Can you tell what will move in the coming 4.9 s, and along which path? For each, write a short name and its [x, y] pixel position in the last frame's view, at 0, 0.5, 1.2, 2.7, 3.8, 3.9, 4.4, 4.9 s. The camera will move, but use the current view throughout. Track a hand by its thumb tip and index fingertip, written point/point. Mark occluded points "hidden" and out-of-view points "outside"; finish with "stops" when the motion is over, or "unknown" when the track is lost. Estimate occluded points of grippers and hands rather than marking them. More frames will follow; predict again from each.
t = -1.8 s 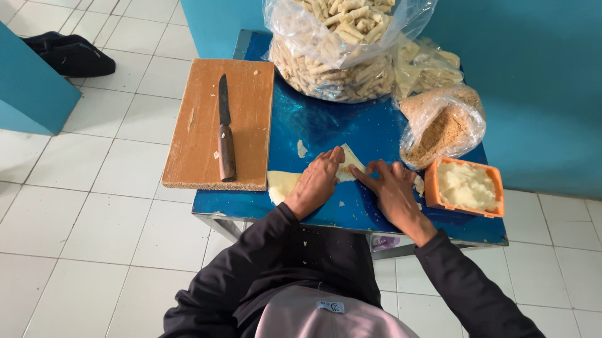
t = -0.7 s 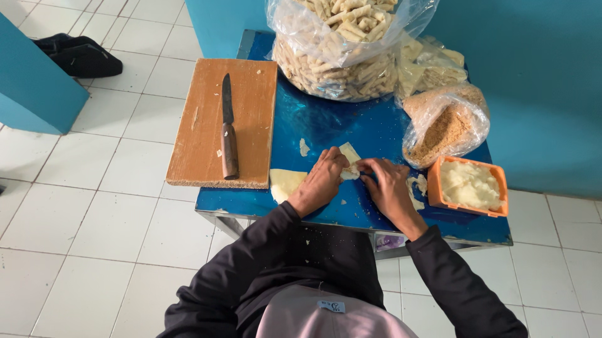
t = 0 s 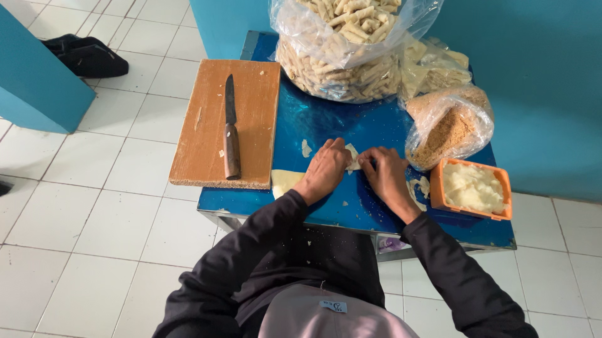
right hand: [360, 159]/[362, 160] [358, 168]/[354, 164] [358, 171]/[356, 163] [366, 171]/[355, 168] [358, 167]/[358, 166] stops

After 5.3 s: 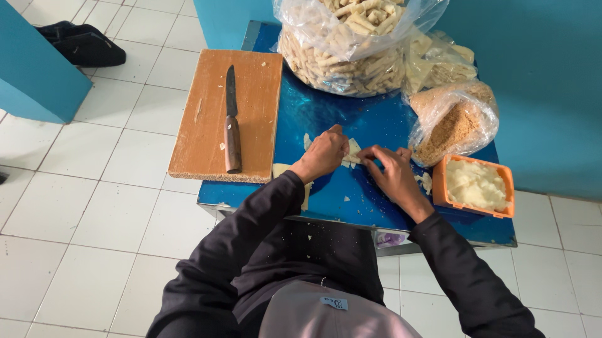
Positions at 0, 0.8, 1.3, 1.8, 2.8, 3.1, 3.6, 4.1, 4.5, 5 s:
pale pastry wrapper roll: [353, 153] [354, 154] [351, 152] [352, 151] [355, 150] [351, 145] [353, 142] [370, 147] [372, 147] [376, 103]
left hand: [341, 150]/[341, 153] [340, 149]/[342, 152] [343, 156]/[342, 151] [346, 153]/[344, 153] [338, 150]/[343, 149] [334, 152]/[334, 140] [337, 154]/[331, 145] [337, 152]/[336, 140] [365, 151]/[366, 134] [361, 145]/[349, 125]
right hand: [364, 163]/[361, 159] [370, 167]/[369, 159] [352, 163]/[355, 159] [351, 163]/[354, 156] [368, 154]/[358, 148] [371, 153]/[354, 142] [355, 145]/[352, 132] [376, 143]/[367, 136] [379, 142]/[372, 142] [386, 104]/[388, 93]

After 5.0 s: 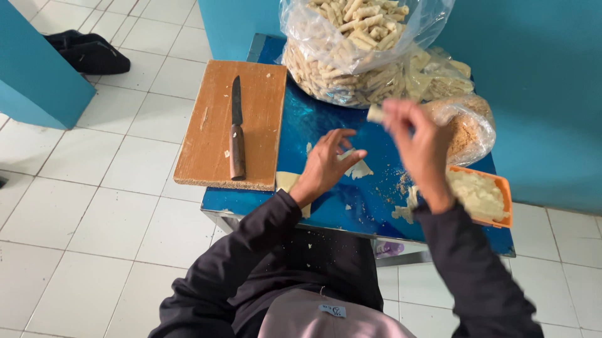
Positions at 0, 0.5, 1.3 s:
flat pale pastry wrapper: [357, 166] [357, 166] [355, 187]
left hand: [361, 155]/[350, 135] [334, 159]/[333, 155] [333, 179]/[333, 160]
right hand: [387, 115]/[388, 105] [450, 126]/[439, 130] [438, 153]/[435, 157]

